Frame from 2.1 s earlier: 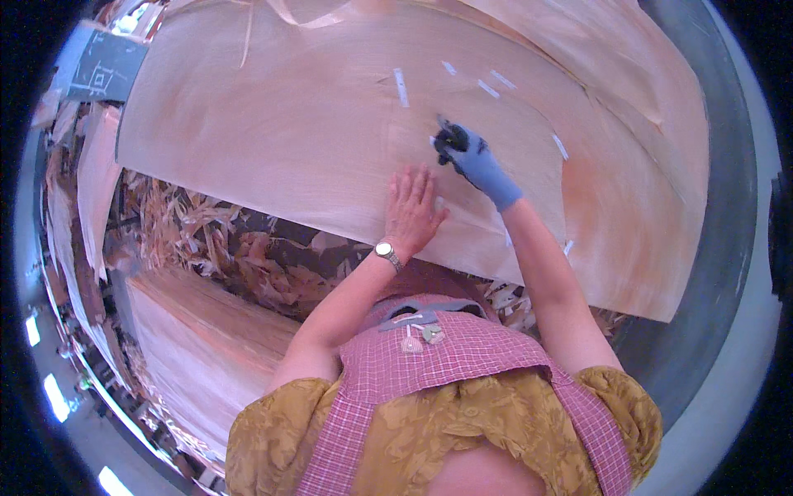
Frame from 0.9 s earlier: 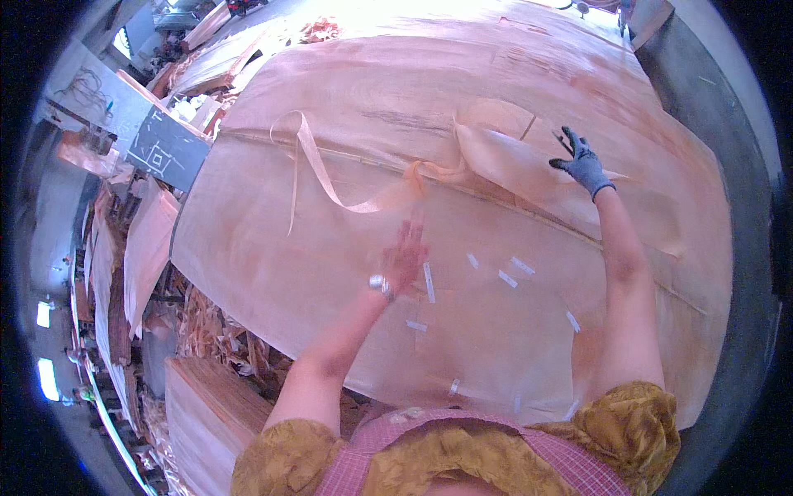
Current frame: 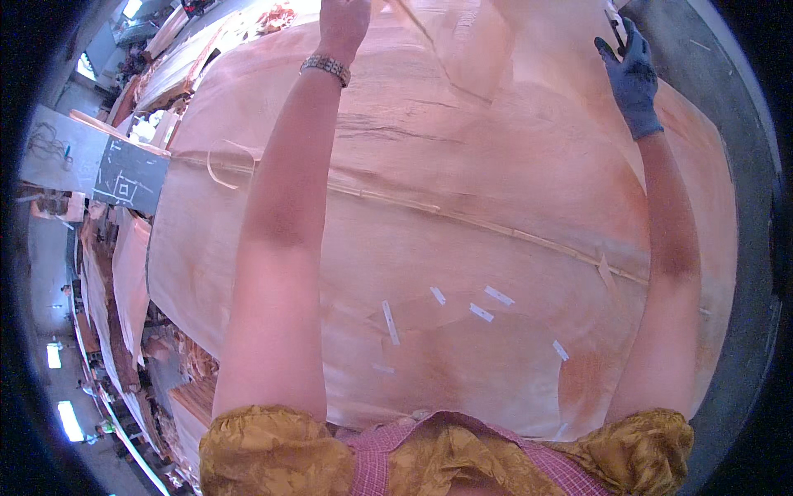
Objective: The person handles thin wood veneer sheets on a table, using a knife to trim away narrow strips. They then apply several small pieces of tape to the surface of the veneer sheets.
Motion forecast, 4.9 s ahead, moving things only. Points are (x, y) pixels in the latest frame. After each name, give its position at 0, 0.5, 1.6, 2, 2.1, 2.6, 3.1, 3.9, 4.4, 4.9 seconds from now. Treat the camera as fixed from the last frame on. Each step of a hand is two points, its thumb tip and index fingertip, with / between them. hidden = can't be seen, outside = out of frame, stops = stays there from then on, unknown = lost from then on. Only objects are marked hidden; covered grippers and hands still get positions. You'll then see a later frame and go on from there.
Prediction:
utility knife: (616, 27) (574, 304) (598, 400) (605, 386) (604, 392) (590, 392) (590, 257) (576, 314) (514, 289) (526, 278)
large veneer sheet: (434, 229) (423, 222) (372, 321) (366, 336) (364, 343) (319, 336) stops
ragged veneer scrap with a long tail: (489, 37) (515, 120) (515, 120) (515, 120) (515, 120) (518, 122) (551, 134) (524, 158) (382, 180) (352, 161)
left hand: outside (320, 241)/(295, 220) (320, 356)/(291, 335) (302, 341)/(269, 325) (305, 351)/(273, 335) (295, 262)/(292, 254) (192, 189)/(177, 174) (485, 137)/(484, 141) (306, 155)/(313, 159) (280, 150)/(291, 158)
right hand: (609, 47)/(621, 34) (576, 305)/(592, 293) (596, 398)/(607, 389) (601, 387)/(615, 379) (601, 395)/(614, 387) (587, 393)/(595, 382) (585, 254)/(602, 240) (571, 313)/(596, 293) (521, 294)/(529, 277) (527, 281)/(533, 275)

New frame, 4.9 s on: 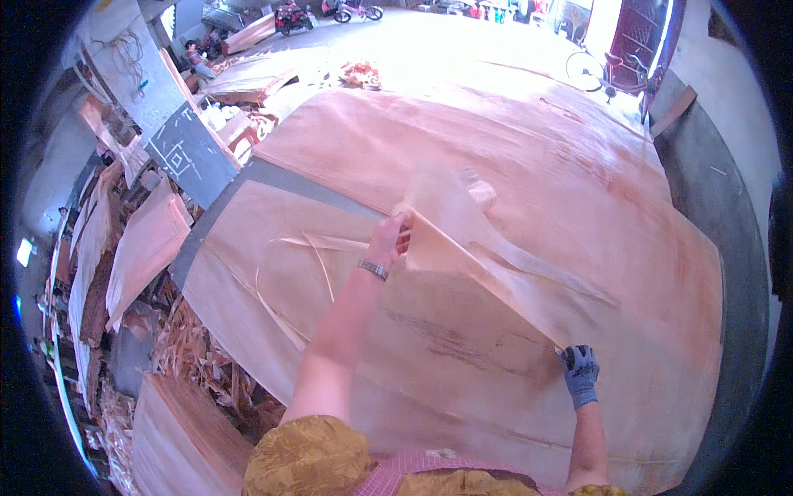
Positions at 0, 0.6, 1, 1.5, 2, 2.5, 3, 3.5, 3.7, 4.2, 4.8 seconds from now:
utility knife: (564, 355) (554, 362) (550, 371) (558, 359) (561, 350) (504, 400) (499, 388) (433, 296) (421, 283) (414, 288) (451, 348)
ragged veneer scrap with a long tail: (465, 242) (460, 255) (472, 272) (488, 279) (476, 261) (446, 301) (441, 305) (417, 272) stops
left hand: (406, 212)/(408, 222) (416, 232)/(417, 239) (453, 250)/(405, 237) (446, 276)/(455, 252) (436, 265)/(448, 258) (394, 304)/(413, 293) (390, 316)/(405, 294) (406, 296)/(399, 272) (407, 294)/(400, 270) (404, 290)/(405, 272) (418, 295)/(404, 268)
right hand: (564, 356)/(569, 352) (565, 367)/(566, 359) (563, 374)/(562, 361) (563, 359)/(568, 346) (569, 355)/(571, 339) (520, 400)/(514, 385) (497, 393)/(505, 377) (440, 309)/(442, 304) (422, 293)/(430, 288) (418, 299)/(426, 289) (456, 360)/(465, 354)

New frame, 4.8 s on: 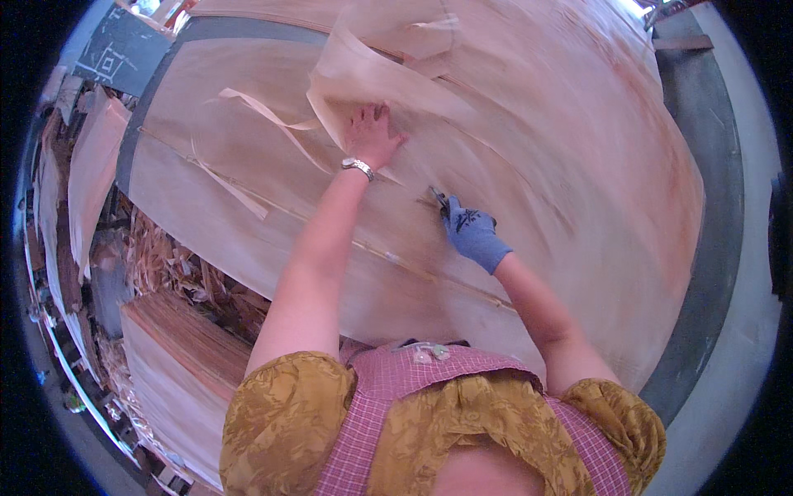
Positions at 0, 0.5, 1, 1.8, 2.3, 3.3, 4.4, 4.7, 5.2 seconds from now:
utility knife: (441, 201) (536, 261) (441, 129) (508, 177) (541, 285) (494, 212) (525, 170) (440, 157) (212, 168)
ragged veneer scrap with a long tail: (403, 112) (403, 112) (403, 112) (403, 112) (403, 112) (390, 103) (170, 325) hidden hidden
left hand: (404, 136)/(386, 105) (401, 136)/(383, 105) (406, 138)/(386, 102) (473, 186)/(472, 144) (471, 187)/(469, 143) (352, 100)/(363, 91) (165, 314)/(162, 312) (118, 163)/(119, 155) unknown
right hand: (448, 216)/(456, 209) (545, 267)/(545, 264) (448, 139)/(449, 133) (518, 189)/(518, 179) (544, 299)/(549, 285) (495, 224)/(502, 220) (516, 174)/(524, 180) (422, 167)/(429, 174) (202, 169)/(218, 174)

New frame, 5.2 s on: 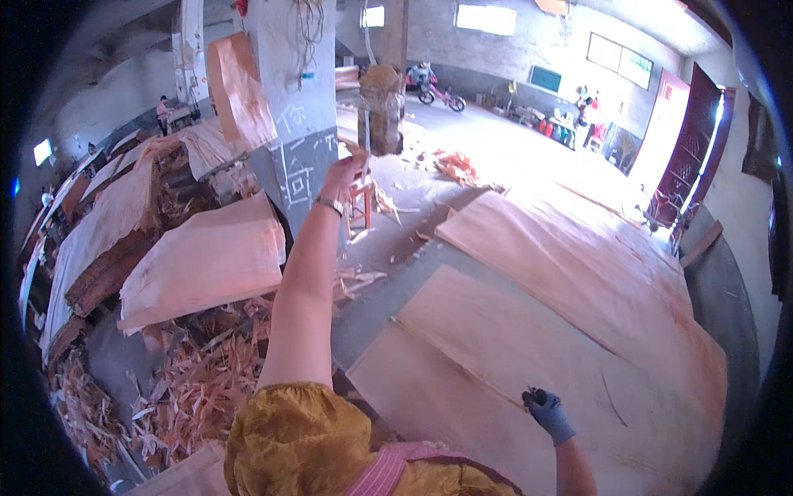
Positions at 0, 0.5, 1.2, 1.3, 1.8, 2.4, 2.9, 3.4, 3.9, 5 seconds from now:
utility knife: (534, 393) (392, 194) (386, 195) (363, 194) (404, 257) (599, 406) (601, 410) (600, 409) (632, 414) (648, 449)
long white tape strip: (368, 139) (378, 174) (382, 241) (348, 191) (391, 263) (562, 432) (581, 416) (594, 414) (618, 429) (636, 460)
left hand: (360, 150)/(362, 157) (370, 203)/(372, 209) (349, 303)/(353, 310) (323, 275)/(328, 279) (392, 202)/(416, 209) (589, 391)/(579, 392) (597, 370)/(593, 367) (591, 389)/(597, 380) (623, 404)/(633, 396) (641, 444)/(651, 439)
right hand: (524, 392)/(532, 398) (385, 198)/(396, 197) (372, 186)/(372, 190) (358, 198)/(358, 201) (399, 250)/(401, 248) (586, 398)/(590, 391) (596, 408)/(591, 410) (599, 410)/(599, 412) (627, 412)/(623, 414) (645, 447)/(642, 451)

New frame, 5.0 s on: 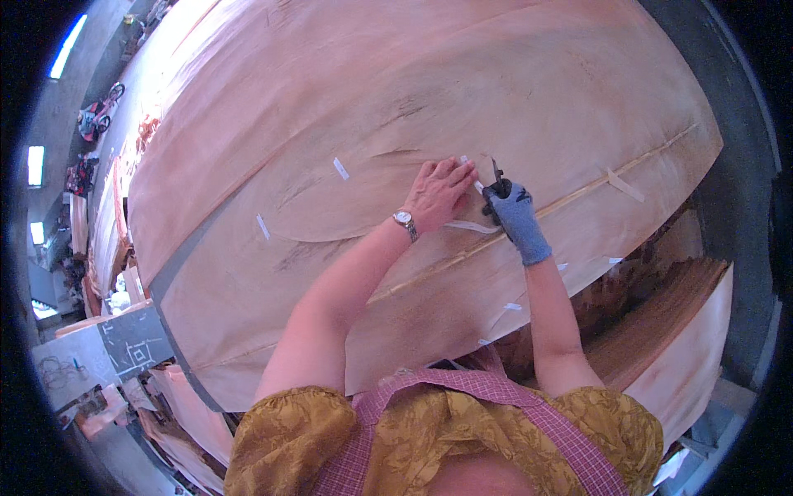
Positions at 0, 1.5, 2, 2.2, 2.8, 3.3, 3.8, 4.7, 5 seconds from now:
utility knife: (498, 179) (469, 222) (341, 222) (353, 233) (433, 141) (474, 166) (412, 145) (350, 145) (361, 199)
large veneer sheet: (415, 229) (415, 229) (415, 229) (415, 229) (415, 229) (415, 229) (405, 247) (404, 264) (406, 280)
leaf-shaped veneer cutout: hidden hidden hidden hidden hidden hidden hidden (306, 229) (341, 248)
long white tape strip: (483, 223) (458, 245) (336, 248) (337, 249) (408, 147) hidden hidden hidden hidden
left hand: (463, 197)/(475, 172) (435, 236)/(434, 206) (327, 264)/(313, 241) (333, 264)/(323, 241) (370, 195)/(367, 164) (405, 178)/(407, 152) (307, 151)/(303, 136) (335, 276)/(332, 269) (361, 302)/(360, 298)
right hand: (486, 184)/(489, 189) (454, 228)/(457, 230) (332, 237)/(339, 238) (344, 250)/(352, 254) (420, 152)/(418, 155) (456, 181)/(474, 176) (413, 153)/(410, 136) (354, 156)/(348, 134) (377, 216)/(367, 197)

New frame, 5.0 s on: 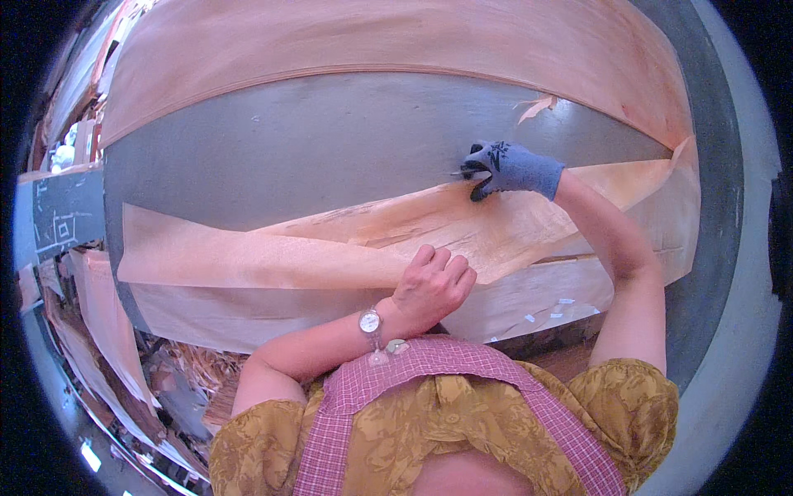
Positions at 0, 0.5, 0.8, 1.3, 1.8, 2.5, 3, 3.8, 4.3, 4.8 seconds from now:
utility knife: (466, 172) (601, 87) (654, 171) (626, 297) (504, 388) (322, 391) (251, 384) (135, 304) (140, 267) (132, 289)
large veneer sheet: (421, 254) (446, 247) (482, 243) (466, 263) (391, 280) (297, 268) (284, 263) (278, 261) (254, 273) (286, 302)
long thin bamboo stick: (551, 260) (551, 260) (551, 260) (551, 260) (551, 260) (551, 260) (551, 260) (551, 260) (141, 265) (137, 286)
leaf-shaped veneer cutout: (428, 211) (525, 78) (515, 70) stops
left hand: (457, 283)/(459, 279) (452, 276)/(455, 273) (449, 293)/(452, 292) (385, 335)/(390, 331) (362, 371)/(394, 353) (130, 276)/(120, 264) (138, 231)/(133, 217) (141, 243)/(143, 233) (103, 280)/(103, 264) (130, 347)/(131, 338)
right hand: (477, 198)/(471, 173) (588, 93)/(618, 78) (636, 169)/(646, 179) (620, 281)/(617, 288) (503, 380)/(494, 373) (314, 385)/(311, 380) (244, 378)/(247, 374) (132, 303)/(137, 300) (135, 265)/(147, 273) (126, 282)/(136, 291)

